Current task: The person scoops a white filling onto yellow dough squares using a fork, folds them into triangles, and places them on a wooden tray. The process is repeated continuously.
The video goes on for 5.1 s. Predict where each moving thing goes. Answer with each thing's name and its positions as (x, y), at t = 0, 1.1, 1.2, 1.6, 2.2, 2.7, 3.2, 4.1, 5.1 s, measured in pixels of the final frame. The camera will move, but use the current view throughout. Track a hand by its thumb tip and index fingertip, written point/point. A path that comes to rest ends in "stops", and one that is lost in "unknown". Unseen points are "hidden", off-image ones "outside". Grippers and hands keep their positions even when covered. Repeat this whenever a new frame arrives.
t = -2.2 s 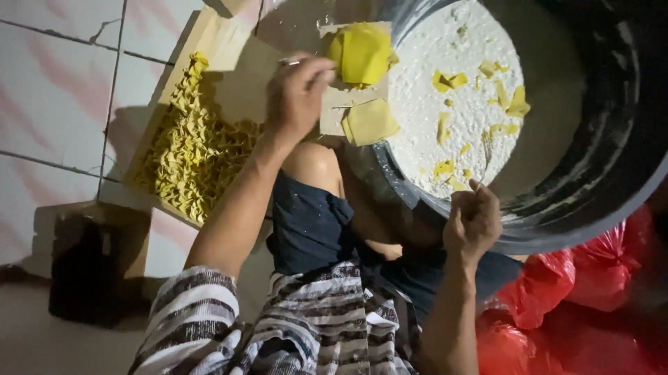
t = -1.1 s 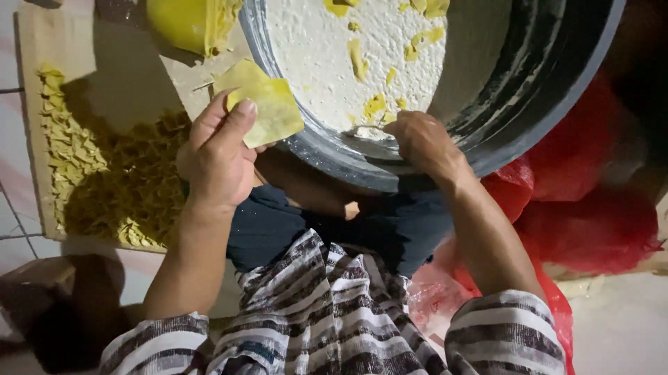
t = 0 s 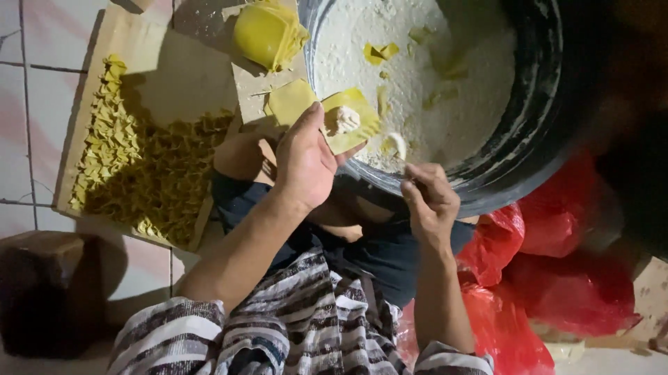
metal fork: (399, 152) (470, 167) (471, 178) (467, 188) (369, 163) (421, 139) (416, 138) (408, 135) (410, 125)
pale yellow dough square: (348, 120) (384, 162) (393, 169) (377, 189) (284, 169) (141, 116) hidden hidden hidden
left hand: (315, 98)/(339, 108) (379, 194)/(374, 147) (374, 187)/(380, 160) (368, 217)/(368, 189) (275, 182)/(274, 175) (145, 116)/(138, 117) (160, 92)/(154, 79) (278, 47)/(258, 40) (283, 44)/(277, 42)
right hand: (403, 181)/(409, 162) (406, 171)/(413, 157) (409, 171)/(415, 165) (386, 197)/(414, 167) (330, 187)/(357, 151) (395, 173)/(405, 158) (386, 169)/(401, 159) (391, 171)/(408, 153) (397, 168)/(406, 152)

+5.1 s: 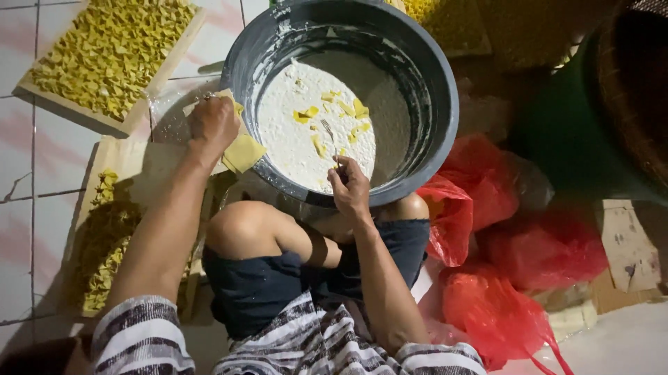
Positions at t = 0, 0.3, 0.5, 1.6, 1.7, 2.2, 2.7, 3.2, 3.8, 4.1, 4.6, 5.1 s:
metal fork: (331, 139) (334, 140) (334, 139) (265, 114) (271, 115) (276, 110) (277, 107) (270, 107) (252, 115) (258, 109) (248, 117) (344, 179)
yellow dough square: hidden hidden (202, 99) (240, 139) (241, 138) (241, 136) (239, 136) (235, 139) (238, 140) (231, 145) (190, 143) (211, 139)
left hand: (231, 118)/(227, 118) (210, 105)/(212, 107) (181, 98)/(181, 103) (251, 152)/(248, 147) (245, 148)/(248, 144) (244, 143)/(247, 144) (234, 142)/(237, 142) (241, 148)/(240, 149) (236, 150)/(242, 152) (228, 143)/(230, 147) (173, 139)/(179, 146) (208, 135)/(207, 135)
right hand: (334, 172)/(336, 158) (335, 168)/(338, 156) (332, 170)/(335, 158) (252, 149)/(256, 148) (251, 151)/(256, 146) (248, 148)/(259, 140) (245, 147)/(260, 133) (244, 149)/(257, 128) (237, 146)/(244, 148) (237, 143)/(243, 141) (253, 150)/(260, 149) (359, 174)/(356, 175)

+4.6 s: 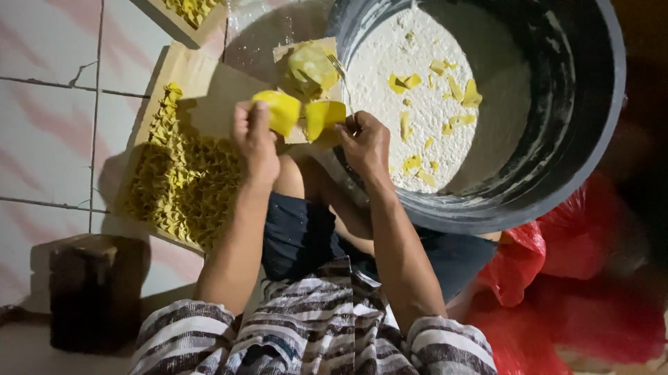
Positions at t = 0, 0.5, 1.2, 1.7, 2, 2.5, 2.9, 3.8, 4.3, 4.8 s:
metal fork: (345, 85) (422, 180) (415, 188) (408, 165) (420, 173) (442, 172) (487, 182) (391, 151) (430, 167) (438, 170)
yellow dough square: (277, 110) (306, 121) (342, 124) (385, 149) (377, 141) (401, 183) (423, 183) (341, 194) (177, 73) (179, 81)
left hand: (261, 103)/(264, 108) (305, 117)/(302, 114) (331, 103)/(334, 107) (365, 133)/(377, 138) (358, 122)/(373, 124) (401, 163)/(409, 168) (413, 198)/(415, 182) (327, 205)/(338, 198) (170, 72)/(172, 70) (174, 81)/(171, 84)
right hand: (339, 127)/(347, 128) (443, 182)/(437, 181) (425, 189)/(418, 188) (416, 201)/(421, 179) (427, 199)/(430, 180) (415, 190)/(421, 183) (437, 187)/(444, 176) (351, 193)/(372, 159) (415, 183)/(421, 178) (416, 188)/(406, 205)

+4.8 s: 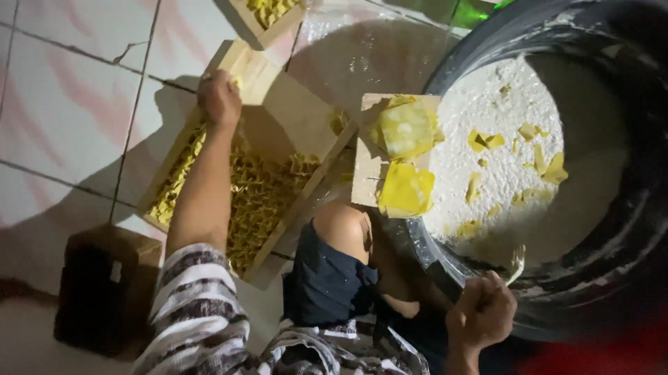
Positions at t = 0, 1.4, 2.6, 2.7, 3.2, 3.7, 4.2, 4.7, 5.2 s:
metal fork: (517, 268) (536, 250) (495, 264) (491, 259) (507, 264) (509, 257) (544, 263) (592, 297) (580, 288)
yellow dough square: (406, 189) (408, 177) (436, 226) (459, 235) (487, 255) (488, 260) (489, 276) (521, 297) (487, 300)
left hand: (230, 81)/(226, 85) (394, 172)/(391, 169) (410, 217)/(419, 218) (446, 220)/(449, 218) (480, 238)/(483, 232) (479, 240)/(482, 235) (493, 261)/(500, 261) (508, 305)/(509, 298) (491, 304)/(493, 304)
right hand: (486, 280)/(469, 294) (519, 285)/(522, 267) (510, 300)/(506, 279) (500, 304)/(508, 281) (509, 303)/(515, 285) (505, 305)/(506, 284) (494, 291)/(515, 273) (526, 299)/(535, 291) (481, 293)/(515, 277)

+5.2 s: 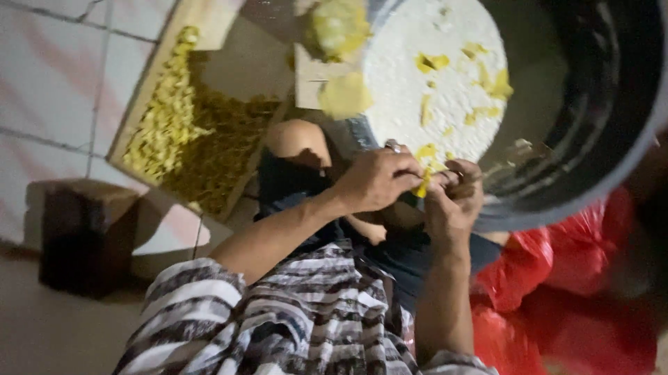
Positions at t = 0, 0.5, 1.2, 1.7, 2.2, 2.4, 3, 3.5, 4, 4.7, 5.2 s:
metal fork: (506, 161) (464, 146) (472, 139) (463, 142) (460, 134) (462, 133) (466, 132) (460, 130) (463, 119) outside (394, 0)
yellow dough square: (424, 181) (345, 131) (195, 62) hidden hidden hidden hidden hidden hidden hidden hidden
yellow dough square: hidden hidden hidden hidden hidden hidden (333, 8) (343, 19) (348, 27) (332, 20) (279, 7)
left hand: (421, 175)/(424, 176) (344, 134)/(342, 136) (193, 63)/(197, 68) (201, 49)/(197, 40) (346, 51)/(335, 38) (339, 38)/(334, 47) outside/(312, 1) (350, 43)/(335, 33) (332, 23)/(332, 38) (333, 42)/(342, 43) outside
right hand: (424, 185)/(452, 166) (423, 167)/(437, 162) (444, 168)/(450, 161) (445, 166)/(447, 163) (445, 172)/(448, 161) (446, 169)/(448, 158) (450, 169)/(451, 160) (444, 168)/(445, 159) (445, 157)/(443, 148) (342, 39)/(351, 39) (349, 40)/(358, 37)

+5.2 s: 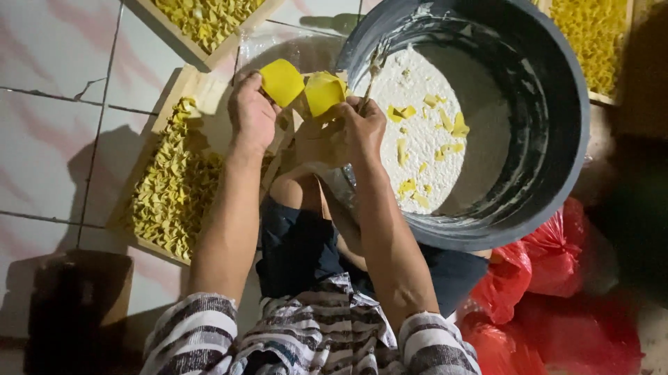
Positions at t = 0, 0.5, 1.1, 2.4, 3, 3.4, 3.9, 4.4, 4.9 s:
metal fork: (374, 71) (442, 197) (427, 213) (465, 165) (478, 174) (479, 173) (441, 166) (443, 180) (438, 174)
yellow dough square: (281, 82) (288, 142) (352, 161) (415, 184) (432, 189) (423, 191) (298, 138) (194, 77) (193, 96)
left hand: (258, 73)/(262, 76) (274, 124)/(277, 130) (340, 149)/(344, 143) (411, 162)/(419, 166) (423, 196)/(430, 194) (412, 196)/(416, 191) (290, 142)/(295, 138) (185, 78)/(183, 89) (188, 101)/(177, 106)
right hand: (341, 103)/(347, 99) (442, 199)/(456, 192) (438, 213)/(435, 213) (430, 186)/(434, 178) (439, 192)/(444, 186) (425, 194)/(444, 178) (425, 197)/(435, 180) (433, 201)/(433, 197) (433, 199)/(428, 201)

